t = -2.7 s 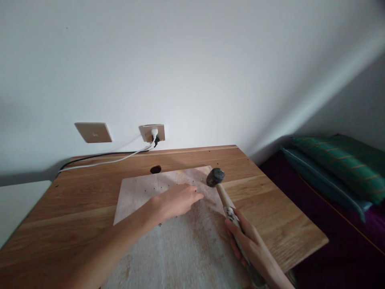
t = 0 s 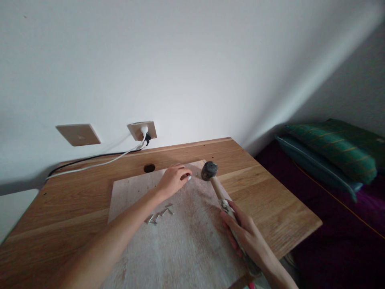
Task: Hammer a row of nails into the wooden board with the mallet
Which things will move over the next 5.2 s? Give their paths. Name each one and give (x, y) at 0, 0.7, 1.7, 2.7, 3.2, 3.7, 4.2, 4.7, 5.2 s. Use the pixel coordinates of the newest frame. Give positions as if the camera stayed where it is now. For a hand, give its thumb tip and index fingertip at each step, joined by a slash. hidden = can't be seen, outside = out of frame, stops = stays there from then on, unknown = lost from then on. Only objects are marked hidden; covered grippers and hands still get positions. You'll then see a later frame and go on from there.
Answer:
rubber mallet: (223, 201) (211, 199) (220, 204) (221, 205) (221, 205) (221, 205) (206, 203) (203, 204) (210, 212)
metal nail: (169, 206) (169, 206) (169, 206) (179, 181) (178, 175) (181, 178) (180, 177) (180, 178) (184, 176)
left hand: (186, 177)/(191, 177) (184, 178)/(192, 166) (176, 196)/(180, 191) (175, 186)/(178, 187) (178, 175)/(181, 176) (179, 179)/(182, 180) (176, 180)/(183, 173) (175, 180)/(183, 171) (172, 190)/(182, 185)
right hand: (220, 210)/(217, 206) (209, 210)/(208, 205) (219, 215)/(218, 207) (220, 215)/(217, 214) (220, 215)/(217, 211) (220, 214)/(216, 214) (205, 214)/(204, 205) (201, 215)/(200, 206) (211, 225)/(209, 214)

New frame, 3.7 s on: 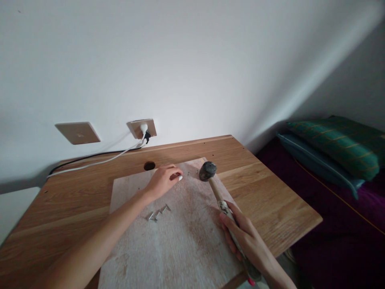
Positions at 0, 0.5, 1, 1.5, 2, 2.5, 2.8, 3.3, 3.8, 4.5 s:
rubber mallet: (221, 202) (206, 200) (203, 201) (210, 209) (214, 214) (214, 214) (214, 213) (198, 201) (195, 201) (205, 216)
metal nail: (168, 208) (168, 208) (168, 208) (168, 208) (169, 213) (172, 178) stops
left hand: (178, 177)/(182, 178) (176, 177)/(183, 170) (175, 178)/(183, 169) (172, 188)/(182, 182) (168, 213)/(172, 220) (169, 178)/(173, 178) (169, 179)/(173, 180) (167, 179)/(173, 171) (166, 180)/(173, 170) (163, 207)/(166, 202)
right hand: (219, 211)/(216, 211) (205, 211)/(204, 202) (200, 212)/(200, 203) (210, 221)/(209, 211) (216, 228)/(214, 215) (216, 227)/(215, 214) (216, 226)/(215, 216) (196, 213)/(196, 202) (193, 213)/(192, 203) (207, 231)/(208, 216)

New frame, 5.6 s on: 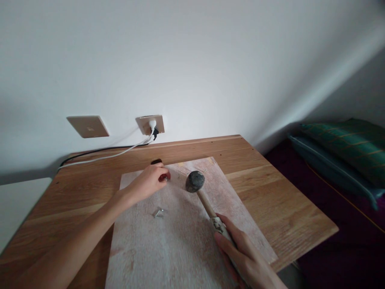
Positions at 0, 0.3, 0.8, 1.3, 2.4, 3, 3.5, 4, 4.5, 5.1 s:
rubber mallet: (214, 218) (214, 217) (214, 217) (200, 205) (191, 204) (204, 217) (205, 219) (205, 219) (205, 220) (197, 213)
metal nail: (161, 214) (161, 214) (161, 214) (161, 214) (161, 214) (163, 214) (165, 214) (160, 181) (162, 180) (163, 180)
left hand: (162, 179)/(169, 183) (164, 179)/(169, 184) (167, 178)/(173, 181) (165, 179)/(174, 172) (163, 180)/(171, 173) (162, 205)/(161, 201) (159, 215)/(161, 217) (155, 181)/(159, 184) (159, 181)/(163, 182) (158, 182)/(164, 181)
right hand: (214, 230)/(213, 217) (215, 231)/(212, 217) (214, 230)/(213, 218) (199, 219)/(199, 206) (188, 217)/(187, 206) (205, 234)/(206, 217) (206, 235)/(207, 220) unknown

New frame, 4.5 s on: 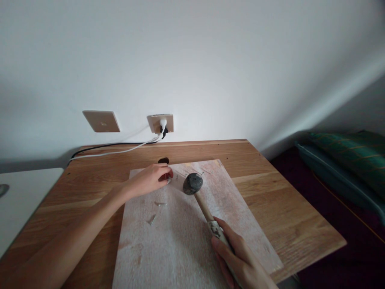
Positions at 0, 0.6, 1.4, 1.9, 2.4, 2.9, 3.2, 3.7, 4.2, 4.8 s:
rubber mallet: (211, 221) (203, 213) (193, 202) (192, 203) (192, 206) (194, 207) (208, 218) (208, 219) (209, 219) (194, 206)
metal nail: (159, 204) (159, 204) (159, 204) (159, 204) (159, 204) (159, 204) (161, 204) (156, 178) (162, 179) (163, 179)
left hand: (166, 179)/(171, 180) (165, 180)/(171, 180) (164, 180)/(173, 169) (163, 180)/(173, 170) (163, 180)/(172, 171) (162, 180)/(171, 171) (158, 204)/(159, 204) (155, 179)/(158, 181) (160, 180)/(164, 182) (157, 180)/(165, 172)
right hand: (214, 235)/(212, 221) (204, 227)/(203, 214) (191, 215)/(190, 202) (191, 217)/(191, 203) (190, 220)/(191, 205) (194, 223)/(193, 208) (209, 232)/(209, 218) (209, 232)/(208, 219) (209, 233)/(207, 219) (192, 221)/(192, 207)

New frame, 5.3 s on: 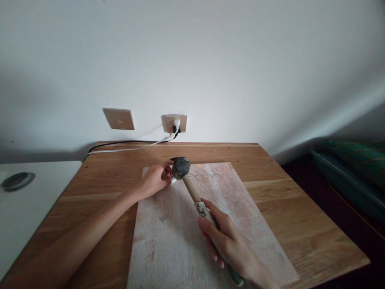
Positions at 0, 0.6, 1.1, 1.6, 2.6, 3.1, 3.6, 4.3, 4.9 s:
rubber mallet: (198, 202) (197, 205) (197, 206) (216, 225) (215, 226) (215, 225) (215, 224) (188, 205) (187, 206)
metal nail: (165, 218) (165, 218) (165, 218) hidden (164, 177) (165, 179) (168, 180) (164, 180) (164, 180)
left hand: (166, 179)/(174, 173) (167, 179)/(177, 168) (166, 179)/(176, 169) (164, 214)/(173, 220) (162, 177)/(165, 180) (163, 178)/(166, 181) (165, 178)/(166, 182) (159, 180)/(166, 172) (159, 180)/(164, 173)
right hand: (197, 216)/(195, 202) (197, 219)/(195, 205) (195, 221)/(194, 207) (223, 240)/(216, 225) (222, 239)/(216, 225) (222, 240)/(215, 225) (222, 241)/(218, 226) (185, 221)/(182, 209) (184, 221)/(183, 206)

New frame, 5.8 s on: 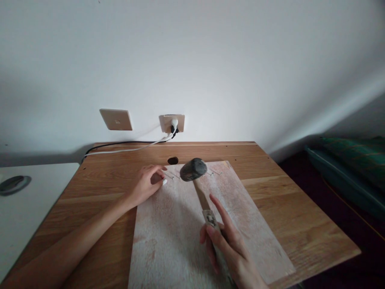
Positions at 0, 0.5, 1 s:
rubber mallet: (206, 210) (234, 225) (222, 225)
left hand: (161, 179)/(166, 173) (162, 179)/(166, 173) (151, 168)/(149, 165)
right hand: (210, 223)/(207, 203) (232, 237)/(219, 231) unknown

